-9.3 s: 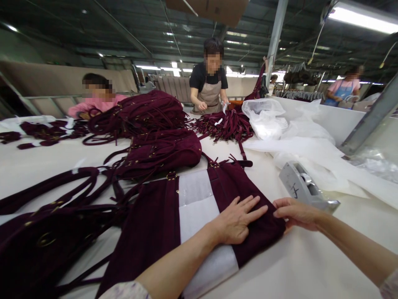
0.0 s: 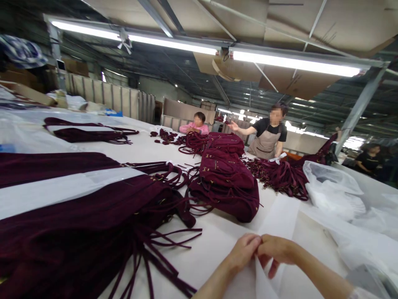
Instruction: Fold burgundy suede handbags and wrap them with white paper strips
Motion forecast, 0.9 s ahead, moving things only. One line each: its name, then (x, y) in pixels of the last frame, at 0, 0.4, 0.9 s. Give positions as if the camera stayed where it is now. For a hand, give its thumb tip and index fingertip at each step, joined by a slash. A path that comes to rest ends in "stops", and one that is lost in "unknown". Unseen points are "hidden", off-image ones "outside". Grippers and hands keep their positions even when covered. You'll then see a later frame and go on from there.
wide white paper strip: (274, 234) (264, 251) (255, 250)
left hand: (260, 241)/(262, 239) (247, 250)/(254, 241) (246, 248)/(251, 242)
right hand: (259, 256)/(253, 257) (285, 250)/(286, 241) (255, 240)/(258, 223)

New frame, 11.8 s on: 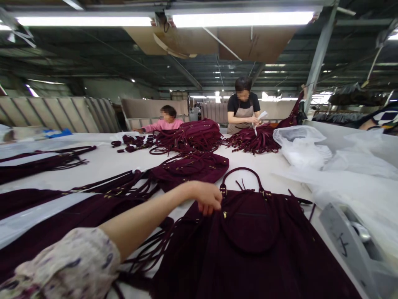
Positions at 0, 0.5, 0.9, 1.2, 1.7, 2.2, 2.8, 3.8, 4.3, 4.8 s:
burgundy suede handbag: (249, 245) (249, 240) (249, 236) (248, 231) (250, 228) (250, 228) (249, 227) (246, 225) (241, 218) (245, 208)

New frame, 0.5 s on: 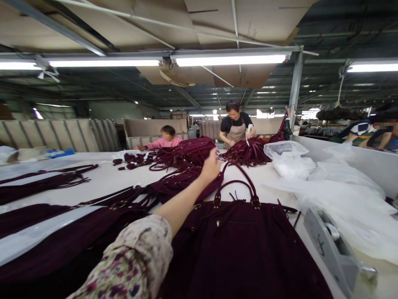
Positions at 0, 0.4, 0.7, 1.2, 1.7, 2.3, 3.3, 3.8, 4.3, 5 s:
burgundy suede handbag: (240, 246) (242, 245) (241, 241) (244, 240) (245, 239) (244, 238) (241, 238) (235, 228) (239, 218) (242, 217)

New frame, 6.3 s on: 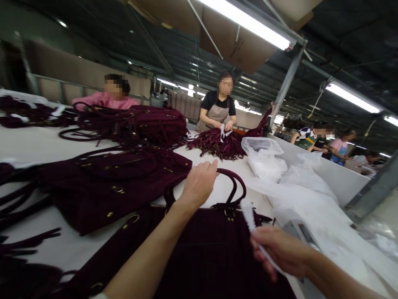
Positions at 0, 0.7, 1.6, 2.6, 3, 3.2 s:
burgundy suede handbag: (202, 257) (194, 261) (190, 264) stops
small white paper strip: (255, 233) (227, 199) (214, 179) (218, 172) (218, 171) (219, 178)
left hand: (217, 175)/(217, 164) (219, 179)/(225, 171) (216, 175)/(218, 165) (212, 172)/(216, 173) stops
right hand: (252, 229)/(256, 243) (214, 184)/(217, 189) (218, 197)/(215, 184) (216, 172)/(219, 176) (219, 162)/(220, 166) (217, 168)/(219, 170)

